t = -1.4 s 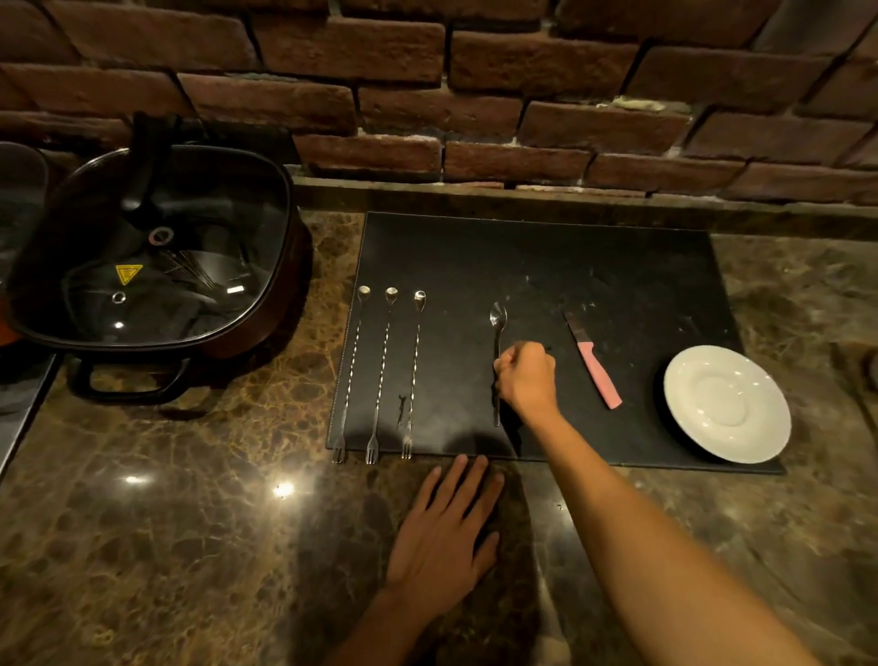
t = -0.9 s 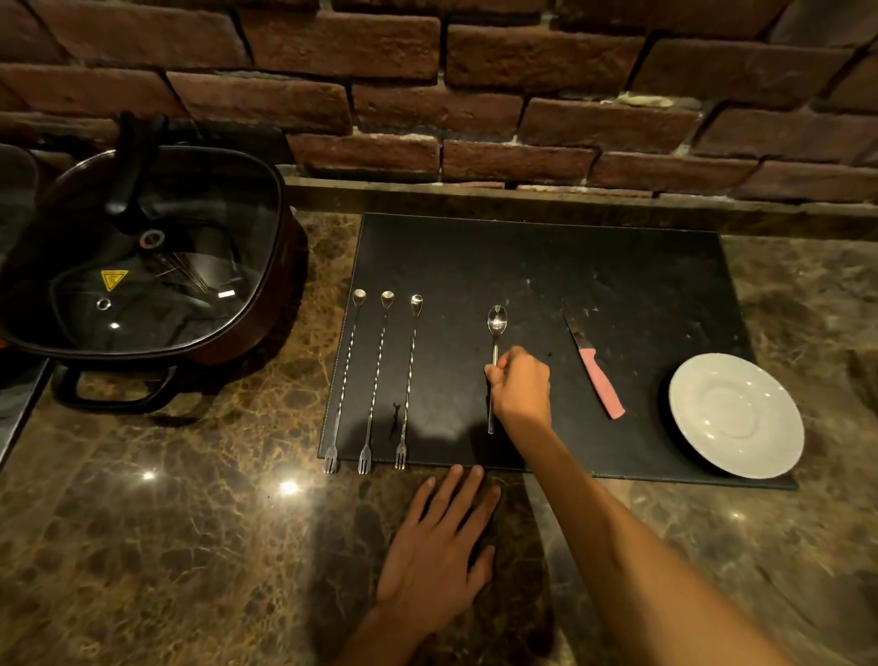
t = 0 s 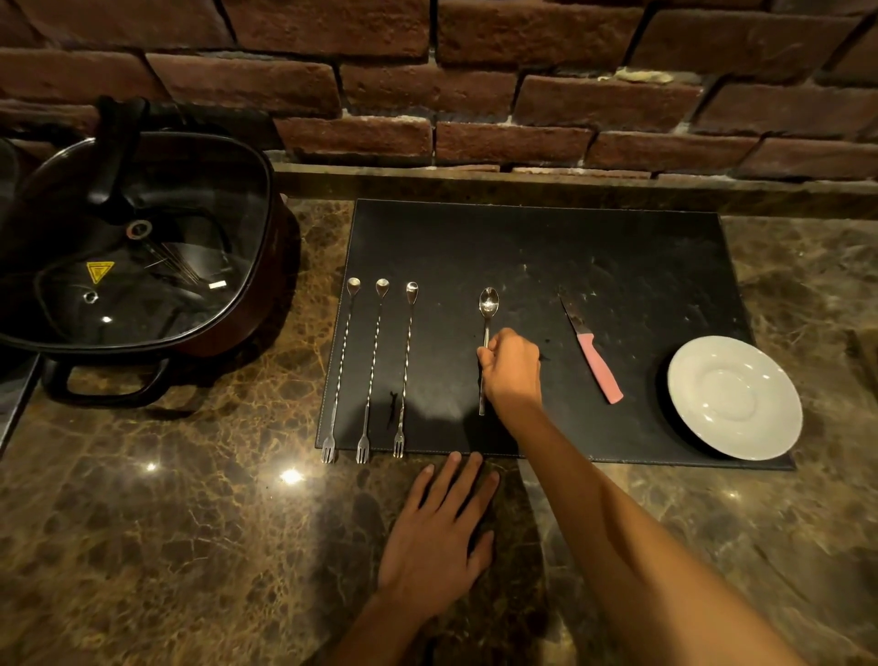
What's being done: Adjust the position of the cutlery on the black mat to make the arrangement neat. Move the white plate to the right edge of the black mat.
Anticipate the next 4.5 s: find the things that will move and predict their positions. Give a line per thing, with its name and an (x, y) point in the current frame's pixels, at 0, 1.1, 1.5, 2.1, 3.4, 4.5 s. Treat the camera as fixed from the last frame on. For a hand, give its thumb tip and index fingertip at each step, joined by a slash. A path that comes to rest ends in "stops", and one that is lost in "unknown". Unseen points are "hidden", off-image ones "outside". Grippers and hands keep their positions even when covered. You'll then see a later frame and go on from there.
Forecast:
pink-handled knife: (591, 352) (581, 354) (570, 351) (569, 353) (557, 354) (557, 354)
small white plate: (734, 397) (734, 397) (734, 397) (734, 397) (735, 397) (719, 326)
left hand: (485, 534)/(486, 474) (557, 545)/(560, 482) (565, 545)/(559, 478) (562, 538)/(560, 477) (682, 396)/(679, 377) (669, 320)/(697, 301)
right hand: (486, 347)/(492, 349) (574, 364)/(587, 362) (564, 363)/(576, 353) (561, 363)/(576, 355) (810, 394)/(789, 398) (770, 331)/(762, 335)

